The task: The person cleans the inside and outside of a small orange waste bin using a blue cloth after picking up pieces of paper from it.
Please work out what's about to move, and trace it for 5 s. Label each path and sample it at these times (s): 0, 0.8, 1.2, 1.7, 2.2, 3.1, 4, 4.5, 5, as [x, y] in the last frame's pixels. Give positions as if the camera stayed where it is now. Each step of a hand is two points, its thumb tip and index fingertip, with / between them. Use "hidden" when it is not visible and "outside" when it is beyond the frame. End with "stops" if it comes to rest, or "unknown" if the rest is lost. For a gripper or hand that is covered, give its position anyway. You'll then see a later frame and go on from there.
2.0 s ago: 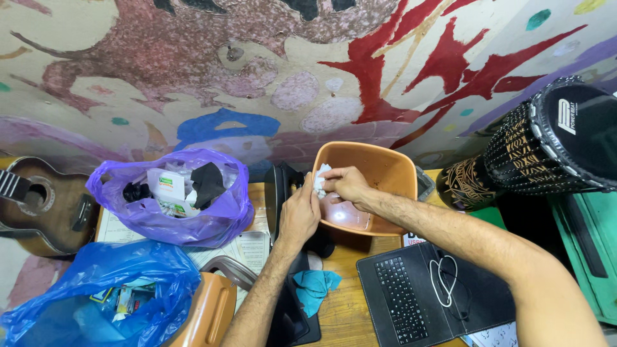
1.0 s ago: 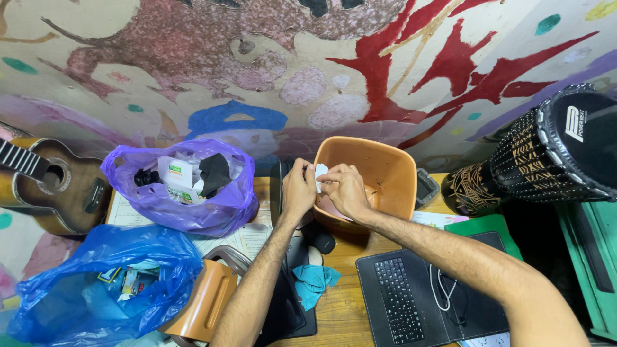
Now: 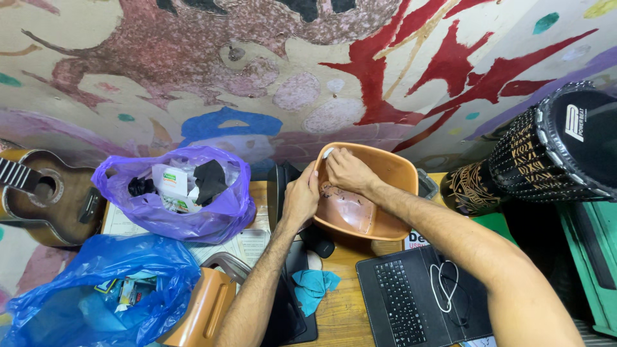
orange waste bin: [365, 192] [365, 191] [370, 197] [368, 198] [368, 200] [373, 201] stops
crumpled white tissue: [328, 153] [357, 162] [354, 170] [389, 181] [372, 172] [375, 186] [369, 182] [349, 173] [333, 182]
left hand: [315, 172]/[316, 160] [315, 173]/[318, 160] [319, 177]/[321, 163] [318, 179]/[318, 164] [317, 183]/[317, 167] [324, 186]/[322, 170] [326, 183]/[323, 169] stops
right hand: [334, 172]/[333, 158] [370, 178]/[371, 169] [338, 187]/[342, 177] [375, 191]/[378, 187] [387, 189]/[391, 186] [360, 201]/[366, 199] [376, 198]/[382, 195] [359, 192]/[365, 186] [340, 200]/[346, 196]

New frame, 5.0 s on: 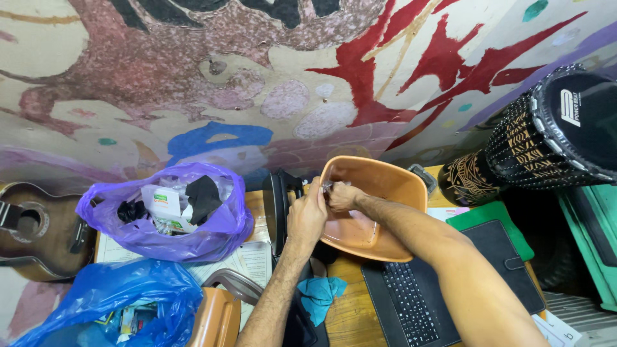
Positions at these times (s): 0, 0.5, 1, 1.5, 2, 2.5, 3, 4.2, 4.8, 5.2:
orange waste bin: [372, 208] [377, 211] [376, 214] [378, 221] [386, 240] [388, 255] [386, 252] [387, 255] [392, 258] [389, 252]
crumpled white tissue: [328, 186] [367, 186] [392, 199] [393, 245] [369, 262] [355, 264] [340, 265] [339, 269] hidden hidden
left hand: [320, 191]/[317, 177] [326, 193]/[324, 176] [325, 198]/[320, 181] [328, 203]/[324, 189] [334, 221]/[330, 216] [332, 239]/[328, 239] [332, 238]/[328, 239] [332, 238]/[329, 231] stops
right hand: [336, 204]/[342, 199] [348, 203]/[353, 202] [375, 209]/[375, 204] [389, 243]/[383, 236] [371, 259]/[369, 254] [330, 243]/[334, 244] [340, 260]/[336, 257] [341, 260]/[340, 263] [334, 245]/[344, 239] [335, 241]/[333, 240]

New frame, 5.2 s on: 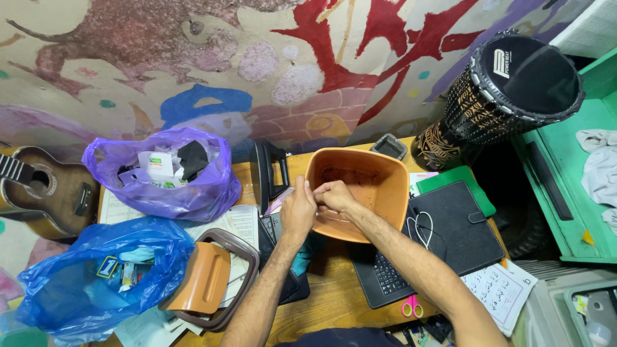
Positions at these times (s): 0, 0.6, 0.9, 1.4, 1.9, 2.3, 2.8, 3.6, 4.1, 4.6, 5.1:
crumpled white tissue: hidden [314, 199] [312, 191] [313, 183] [314, 178] [316, 170] [319, 176] [332, 174] [347, 172] [350, 170] [352, 175]
right hand: [314, 197]/[313, 197] [314, 200]/[323, 197] [313, 192]/[311, 192] [319, 179]/[321, 181] [318, 172]/[317, 171] [322, 164]/[323, 162] [325, 164]/[326, 159] [334, 163]/[332, 158] [358, 163]/[357, 157] [362, 163]/[361, 155] [361, 163]/[362, 156]

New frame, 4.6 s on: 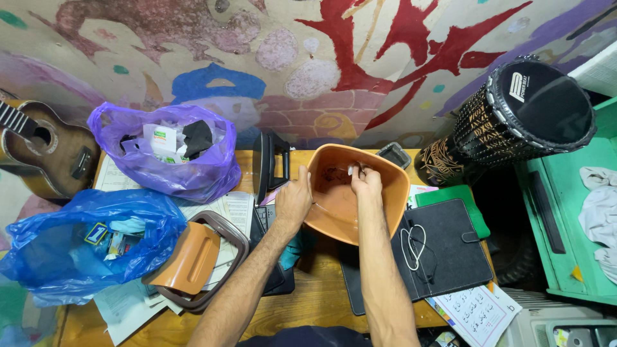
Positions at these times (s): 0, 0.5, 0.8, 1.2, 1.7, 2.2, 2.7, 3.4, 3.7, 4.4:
orange waste bin: [357, 195] [358, 195] [355, 187] [350, 177] [357, 175] [353, 168] [354, 164] [354, 162] [353, 163] [348, 165]
crumpled white tissue: [352, 171] [354, 176] [352, 161] [340, 177] [321, 186] [302, 166] [305, 162] [305, 155] [303, 161] [318, 189]
left hand: [310, 175]/[303, 176] [311, 176]/[305, 177] [312, 165]/[308, 162] [316, 143]/[312, 143] [302, 167]/[298, 174] [306, 175]/[304, 176] [307, 173]/[304, 172] [306, 170]/[303, 176] [306, 169]/[301, 175] [294, 158]/[295, 164]
right hand: [366, 165]/[365, 157] [365, 165]/[366, 158] [359, 159]/[357, 154] [345, 176]/[344, 172] [323, 187]/[322, 183] [305, 164]/[306, 161] [309, 157]/[309, 155] [312, 151]/[310, 149] [305, 156]/[303, 152] [320, 187]/[315, 184]

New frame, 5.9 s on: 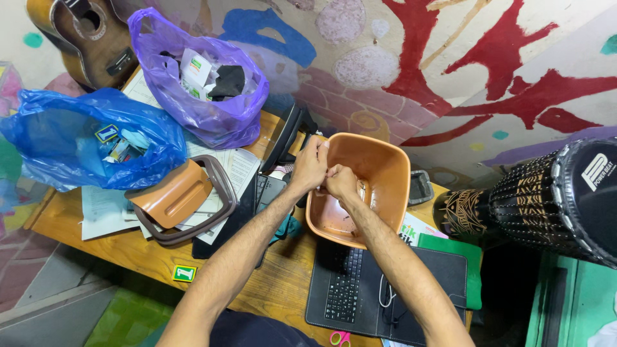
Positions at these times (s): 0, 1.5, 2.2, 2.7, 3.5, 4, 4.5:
orange waste bin: [359, 190] [363, 192] [363, 191] [363, 192] [353, 199] [351, 197] [347, 198]
crumpled white tissue: hidden [339, 160] [341, 149] [333, 163] [304, 216] [307, 224] [318, 239]
left hand: [326, 143]/[321, 149] [335, 144]/[331, 150] [334, 143]/[329, 149] [331, 142]/[329, 147] [341, 141]/[333, 148] stops
right hand: [323, 177]/[327, 177] [339, 159]/[343, 163] [342, 148]/[348, 155] [330, 172]/[337, 174] [307, 221]/[304, 214] [307, 222]/[302, 217] [325, 242]/[318, 235]

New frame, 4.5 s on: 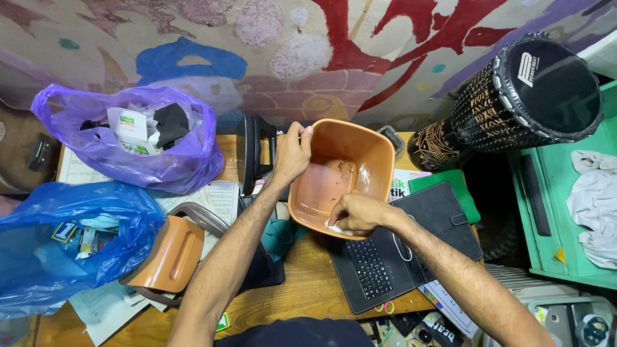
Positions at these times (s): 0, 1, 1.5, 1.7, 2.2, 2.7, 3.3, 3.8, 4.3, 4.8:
orange waste bin: [342, 178] [348, 196] [345, 193] [349, 196] [349, 195] [349, 183] [346, 190] [348, 195] [357, 194] [364, 194]
crumpled white tissue: [335, 227] [343, 230] [347, 232] [348, 232] [349, 231] [364, 222] hidden hidden hidden hidden
left hand: [309, 128]/[304, 138] [318, 148]/[310, 153] [316, 144]/[308, 148] [320, 147]/[312, 153] [317, 147]/[308, 153] [307, 133]/[301, 143] [315, 142]/[307, 149] [325, 147]/[314, 150] [331, 150]/[321, 152] [338, 148]/[327, 151]
right hand: [342, 226]/[333, 223] [316, 217]/[307, 200] [355, 230]/[348, 226] [346, 224]/[337, 216] [321, 222]/[337, 216] [366, 212]/[366, 212] [356, 208]/[358, 207] [335, 222]/[339, 219] [333, 203]/[333, 201] [327, 198]/[328, 195]

